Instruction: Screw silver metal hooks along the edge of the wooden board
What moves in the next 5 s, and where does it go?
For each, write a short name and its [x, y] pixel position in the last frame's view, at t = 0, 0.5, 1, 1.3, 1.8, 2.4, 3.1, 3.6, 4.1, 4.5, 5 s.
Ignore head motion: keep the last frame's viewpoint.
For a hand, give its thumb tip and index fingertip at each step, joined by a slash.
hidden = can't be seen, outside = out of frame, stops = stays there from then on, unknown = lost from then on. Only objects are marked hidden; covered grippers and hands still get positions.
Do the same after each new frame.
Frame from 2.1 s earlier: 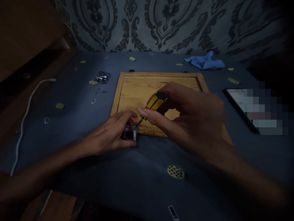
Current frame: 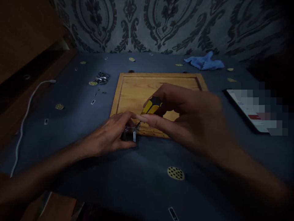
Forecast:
yellow and black screwdriver: [149, 110] [154, 104] [150, 107] [151, 109] [150, 109] [154, 107] [150, 108] [150, 110] [156, 106] [153, 108] [147, 111]
right hand: [134, 113]/[151, 115] [137, 106]/[162, 111] [136, 108]/[155, 113] [135, 114]/[140, 103] [134, 111]/[158, 115] [134, 107]/[161, 113] [133, 113]/[149, 111] [134, 113]/[152, 113] [138, 105]/[158, 110] [134, 111]/[153, 111] [137, 119]/[140, 117]

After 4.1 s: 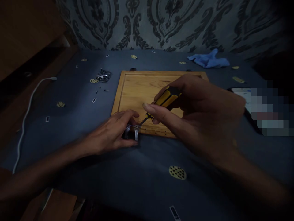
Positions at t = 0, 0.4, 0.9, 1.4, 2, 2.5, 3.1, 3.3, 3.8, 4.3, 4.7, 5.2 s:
yellow and black screwdriver: [160, 103] [157, 105] [150, 109] [163, 102] [153, 106] [154, 106] [169, 102] [163, 102] [153, 107] [151, 106] stops
right hand: [141, 103]/[162, 107] [136, 109]/[157, 109] [139, 117]/[142, 115] [143, 104]/[167, 115] [141, 108]/[160, 115] [137, 113]/[141, 107] [142, 103]/[162, 110] [144, 100]/[160, 108] [138, 110]/[148, 113] [140, 110]/[150, 114] [139, 111]/[154, 114] [141, 111]/[150, 115]

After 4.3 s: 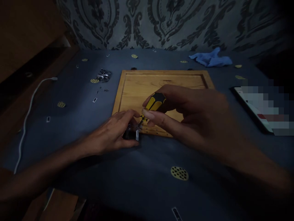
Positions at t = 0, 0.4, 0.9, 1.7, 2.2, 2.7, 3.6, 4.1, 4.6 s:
yellow and black screwdriver: [152, 106] [151, 107] [152, 106] [152, 106] [152, 106] [152, 106] [152, 108] [159, 101] [156, 103]
left hand: [139, 141]/[140, 122] [138, 141]/[139, 123] [137, 143]/[141, 124] [138, 143]/[140, 121] [126, 146]/[140, 123] [131, 142]/[138, 120] [138, 141]/[140, 123] stops
right hand: [141, 110]/[151, 114] [141, 111]/[155, 114] [142, 111]/[152, 115] [142, 111]/[154, 116] [142, 110]/[154, 114] [143, 110]/[157, 115] [138, 111]/[156, 117] [145, 101]/[163, 113] [141, 106]/[160, 114]

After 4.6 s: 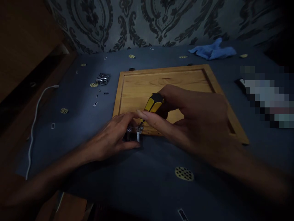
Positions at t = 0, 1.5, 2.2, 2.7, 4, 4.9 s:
yellow and black screwdriver: [152, 106] [167, 118] [150, 112] [173, 101] [151, 112] [167, 111]
right hand: [137, 110]/[157, 117] [159, 120]/[160, 115] [139, 117]/[141, 114] [158, 105]/[160, 105] [138, 115]/[142, 115] [155, 109]/[158, 111]

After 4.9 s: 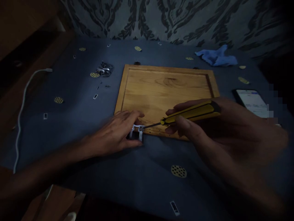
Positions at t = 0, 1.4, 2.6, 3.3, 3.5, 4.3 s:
yellow and black screwdriver: [183, 116] [199, 102] [164, 119] [165, 119] [165, 118] [162, 119]
right hand: [170, 112]/[172, 114] [189, 101]/[193, 99] [169, 124]/[167, 122] [169, 124]/[167, 121] [170, 124]/[168, 121] [152, 137]/[142, 135]

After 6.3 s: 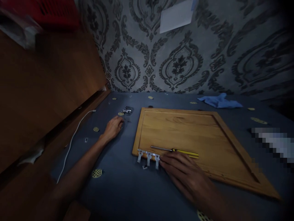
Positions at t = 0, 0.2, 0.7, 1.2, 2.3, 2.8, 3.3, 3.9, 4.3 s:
silver metal hook strip: [148, 157] [148, 156] [148, 157] [157, 164] [152, 158] [151, 158] [154, 159] stops
left hand: [125, 124]/[124, 121] [125, 125]/[123, 121] [121, 122]/[122, 122] [161, 159]/[157, 163] [139, 165]/[150, 152] [139, 163]/[151, 148] [153, 175]/[161, 151] [155, 173]/[161, 150] [154, 173]/[161, 151]
right hand: [168, 169]/[154, 159] [168, 168]/[155, 161] [167, 169]/[156, 164] [167, 170]/[158, 164] [167, 169]/[158, 164] [167, 169]/[159, 164] [167, 169]/[157, 165] [168, 169]/[158, 164] [166, 179]/[167, 189]

